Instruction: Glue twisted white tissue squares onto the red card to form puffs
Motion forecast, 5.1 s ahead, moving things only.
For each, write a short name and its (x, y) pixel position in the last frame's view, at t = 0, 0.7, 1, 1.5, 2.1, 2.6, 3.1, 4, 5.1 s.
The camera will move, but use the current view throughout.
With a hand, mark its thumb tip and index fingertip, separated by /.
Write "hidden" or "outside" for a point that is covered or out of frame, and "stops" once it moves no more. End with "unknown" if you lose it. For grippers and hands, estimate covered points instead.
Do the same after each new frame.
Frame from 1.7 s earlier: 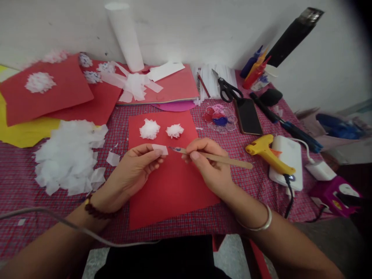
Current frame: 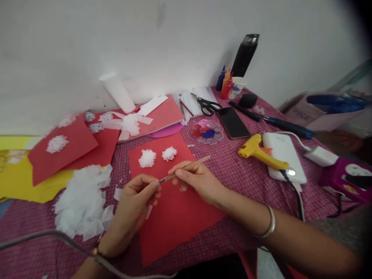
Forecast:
wooden craft stick: (185, 168) (198, 145) (193, 148) (187, 150) (194, 152) (190, 166) (186, 167) (189, 171) (191, 156)
white tissue square: (160, 181) (177, 155) (175, 154) (173, 153) hidden hidden hidden hidden hidden
white tissue square: (149, 211) (144, 211) (144, 211) (144, 211) (147, 211) (150, 179) (156, 178) (164, 186) (173, 155)
left hand: (162, 183)/(157, 189) (172, 156)/(174, 158) (169, 154)/(169, 157) (171, 152)/(169, 160) (145, 217)/(149, 208) (148, 178)/(146, 180) (153, 177)/(153, 177) (165, 192)/(165, 195) (169, 152)/(169, 157)
right hand: (174, 172)/(172, 175) (188, 145)/(185, 150) (184, 150)/(179, 153) (181, 152)/(176, 155) (184, 154)/(181, 160) (177, 168)/(172, 170) (173, 171)/(168, 172) (176, 170)/(173, 179) (179, 156)/(177, 160)

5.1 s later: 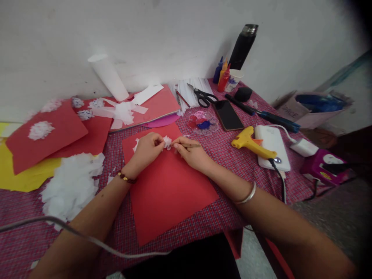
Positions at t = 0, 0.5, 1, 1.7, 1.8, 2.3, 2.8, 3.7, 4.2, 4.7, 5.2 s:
wooden craft stick: (186, 146) (195, 141) (190, 146) (181, 158) (177, 158) (167, 164) (178, 163) (175, 157) (189, 140) (188, 138) (181, 140)
white tissue square: (110, 180) (110, 180) (113, 183) (141, 166) (146, 166) (150, 167) (145, 160) (143, 163) (164, 154) (168, 146) (167, 144)
left hand: (165, 141)/(164, 147) (140, 131)/(144, 129) (108, 192)/(118, 187) (143, 158)/(141, 160) (146, 159)/(145, 160) (154, 168)/(150, 170) (147, 161)/(145, 162) (146, 165)/(140, 167) (154, 158)/(156, 160) (162, 146)/(164, 149) (161, 145)/(164, 148)
right hand: (174, 145)/(173, 149) (187, 133)/(184, 144) (178, 143)/(177, 153) (163, 153)/(162, 162) (158, 157)/(161, 166) (155, 167)/(157, 168) (159, 167)/(152, 166) (160, 159)/(156, 162) (178, 140)/(175, 147) (174, 139)/(172, 146) (172, 142)/(169, 147)

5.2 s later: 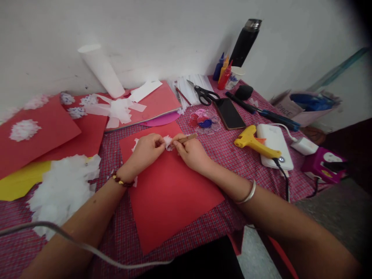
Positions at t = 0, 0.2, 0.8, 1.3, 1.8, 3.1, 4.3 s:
wooden craft stick: (183, 140) (193, 136) (187, 147) (179, 159) (182, 159) (190, 131) (184, 132)
white tissue square: (135, 182) (135, 182) (133, 176) (146, 162) (148, 162) (168, 146) (168, 145)
left hand: (162, 146)/(165, 148) (163, 144)/(165, 148) (129, 186)/(133, 185) (147, 164)/(141, 167) (145, 161)/(144, 160) (161, 149)/(161, 151) (160, 145)/(158, 152)
right hand: (174, 143)/(171, 148) (181, 136)/(178, 142) (174, 148)/(173, 155) (167, 163)/(159, 166) (167, 162)/(160, 165) (177, 136)/(176, 142) (172, 139)/(172, 146)

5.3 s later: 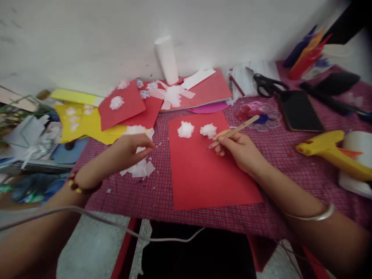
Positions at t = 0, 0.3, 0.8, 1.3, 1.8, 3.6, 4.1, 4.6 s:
wooden craft stick: (234, 131) (233, 132) (240, 133) (234, 137) (238, 134) (234, 128) (231, 134) (247, 128)
white tissue square: (149, 168) (148, 168) (166, 148) (201, 142) (204, 138) (214, 130) (213, 132) hidden
left hand: (152, 149)/(154, 151) (148, 170)/(150, 162) (165, 146)/(161, 151) (201, 142)/(199, 143) (203, 140)/(197, 139) unknown
right hand: (217, 137)/(215, 140) (217, 137)/(214, 141) (219, 136)/(214, 137) (215, 139)/(209, 140) (218, 136)/(213, 135) (219, 130)/(216, 134) (218, 131)/(215, 135) (228, 126)/(227, 132)

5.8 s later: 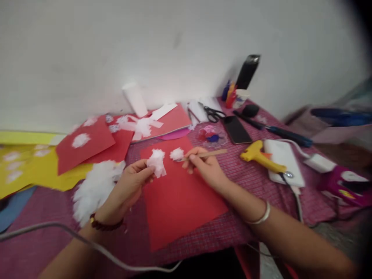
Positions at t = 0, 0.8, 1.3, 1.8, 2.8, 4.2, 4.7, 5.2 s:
wooden craft stick: (202, 155) (196, 163) (192, 164) (191, 166) (210, 141) (209, 146) (204, 149) (203, 154)
white tissue square: (155, 163) (160, 169) (162, 171) (163, 172) (190, 148) hidden hidden hidden
white tissue square: (160, 170) (163, 186) (163, 186) (163, 186) (163, 186) (163, 186) (165, 185) (165, 179)
white tissue square: hidden hidden hidden hidden hidden (164, 173) (164, 173) (172, 187)
left hand: (157, 168)/(155, 169) (165, 175)/(164, 173) (162, 177)/(166, 172) (164, 171)/(163, 170) (185, 158)/(184, 156) (173, 157)/(176, 155) (161, 187)/(168, 185) (168, 174)/(164, 180)
right hand: (190, 153)/(188, 157) (182, 166)/(180, 168) (180, 167)/(177, 168) (178, 167)/(172, 170) (201, 140)/(198, 142) (198, 145)/(195, 149) (194, 150)/(191, 154) (190, 154)/(187, 158)

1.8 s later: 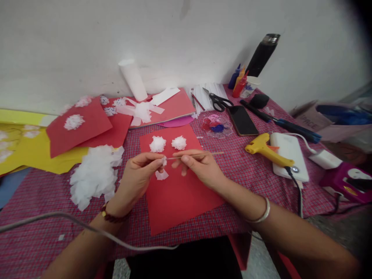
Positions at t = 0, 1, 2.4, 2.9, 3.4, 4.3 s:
wooden craft stick: (195, 156) (214, 131) (213, 136) (208, 139) (207, 143) (202, 149)
white tissue square: (163, 161) (193, 138) hidden hidden hidden hidden
white tissue square: (162, 175) (162, 175) (162, 175) (165, 174) (166, 168) (173, 155)
white tissue square: hidden hidden (164, 162) (164, 162) (172, 177) hidden
left hand: (165, 160)/(164, 159) (187, 148)/(185, 146) (174, 146)/(177, 144) (160, 177)/(167, 174) (169, 163)/(165, 170) (175, 156)/(169, 155)
right hand: (181, 156)/(173, 159) (205, 129)/(201, 131) (201, 135)/(197, 139) (197, 139)/(193, 144) (194, 143)/(190, 148) (191, 149)/(186, 150)

